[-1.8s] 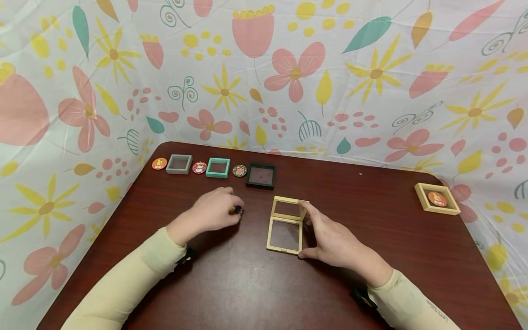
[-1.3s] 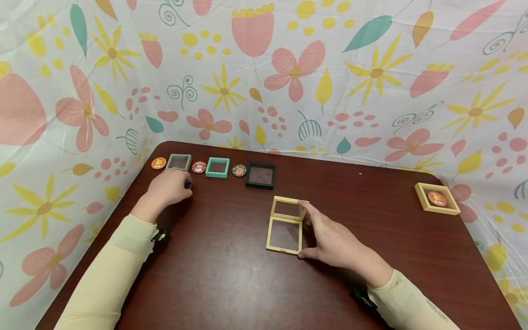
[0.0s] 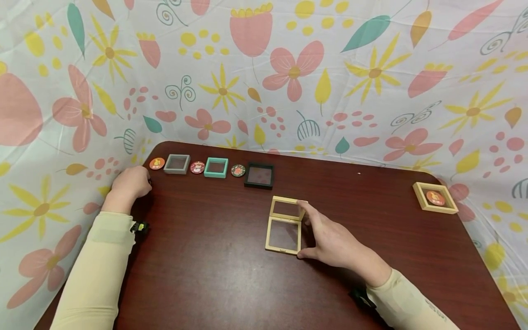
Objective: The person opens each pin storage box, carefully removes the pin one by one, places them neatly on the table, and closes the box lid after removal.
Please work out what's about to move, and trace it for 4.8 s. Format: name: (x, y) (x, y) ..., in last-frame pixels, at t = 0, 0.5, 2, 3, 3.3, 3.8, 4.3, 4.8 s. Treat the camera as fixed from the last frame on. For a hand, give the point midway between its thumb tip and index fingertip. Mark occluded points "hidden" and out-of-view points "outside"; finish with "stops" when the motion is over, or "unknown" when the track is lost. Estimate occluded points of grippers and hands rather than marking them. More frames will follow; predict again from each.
left hand: (153, 187) (155, 185) (224, 183) (290, 195) (289, 200) (290, 206) (288, 220) (285, 233)

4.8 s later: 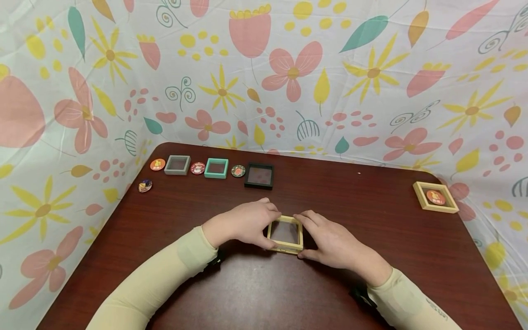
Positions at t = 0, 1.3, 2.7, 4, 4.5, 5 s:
right hand: (305, 235) (303, 233) (303, 234) (393, 185) (436, 185) (440, 189)

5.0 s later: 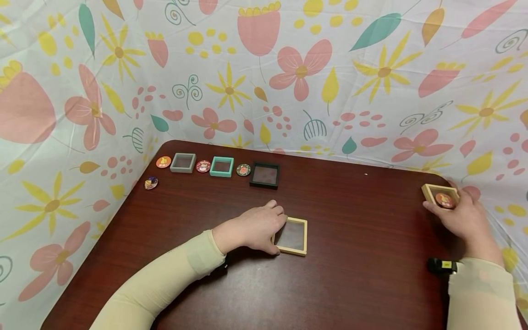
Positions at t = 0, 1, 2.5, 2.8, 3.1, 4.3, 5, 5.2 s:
yellow hinged pin box: (290, 236) (290, 235) (196, 194) (185, 188) (181, 186) (179, 187) (175, 187) (175, 187)
yellow hinged pin box: (443, 199) (443, 199) (442, 199) (442, 198) (442, 198) (389, 185) (322, 204) (310, 213)
orange round cartoon pin: (444, 200) (445, 201) (444, 201) (445, 201) (445, 200) (390, 186) (325, 204) (313, 213)
left hand: (290, 240) (290, 239) (199, 195) (189, 189) (184, 186) stops
right hand: (451, 192) (450, 193) (450, 193) (450, 192) (451, 192) (398, 193) (335, 208) (323, 217)

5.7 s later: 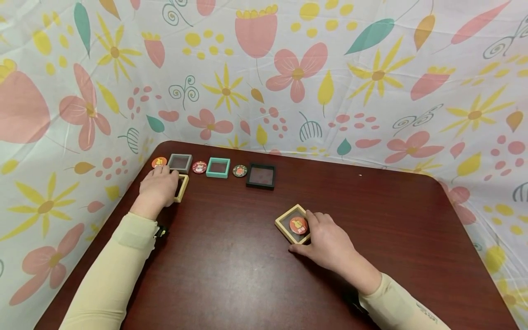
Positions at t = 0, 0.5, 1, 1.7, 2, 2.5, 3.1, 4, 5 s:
yellow hinged pin box: (296, 225) (293, 228) (294, 228) (290, 231) (287, 233) (284, 239) (283, 239) (280, 246) (280, 251)
orange round cartoon pin: (299, 225) (296, 228) (296, 228) (292, 231) (288, 233) (285, 239) (284, 238) (280, 246) (280, 251)
left hand: (180, 187) (180, 183) (222, 197) (276, 229) (283, 234) (278, 244) (276, 242) (279, 249) (277, 255)
right hand: (307, 231) (303, 234) (307, 233) (304, 237) (300, 240) (297, 245) (300, 243) (298, 253) (295, 253)

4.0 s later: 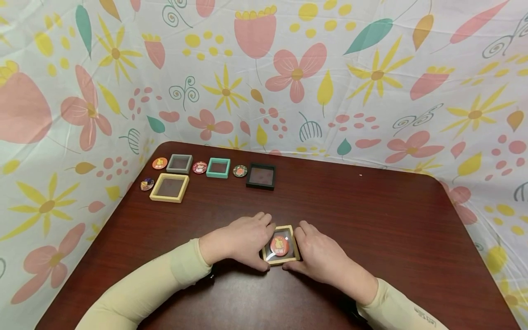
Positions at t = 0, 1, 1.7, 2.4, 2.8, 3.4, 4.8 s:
left hand: (279, 249) (277, 255) (277, 256) (277, 256) (278, 259) (278, 256) (286, 242)
right hand: (298, 253) (294, 253) (295, 254) (295, 255) (297, 255) (297, 254) (304, 229)

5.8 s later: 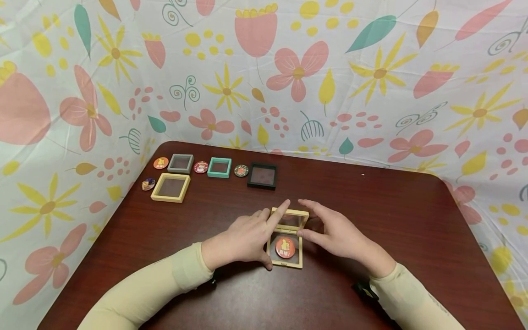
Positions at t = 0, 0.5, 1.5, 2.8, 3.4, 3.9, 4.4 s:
left hand: (290, 236) (290, 235) (291, 235) (289, 239) (291, 252) stops
right hand: (307, 217) (309, 232) (309, 239) stops

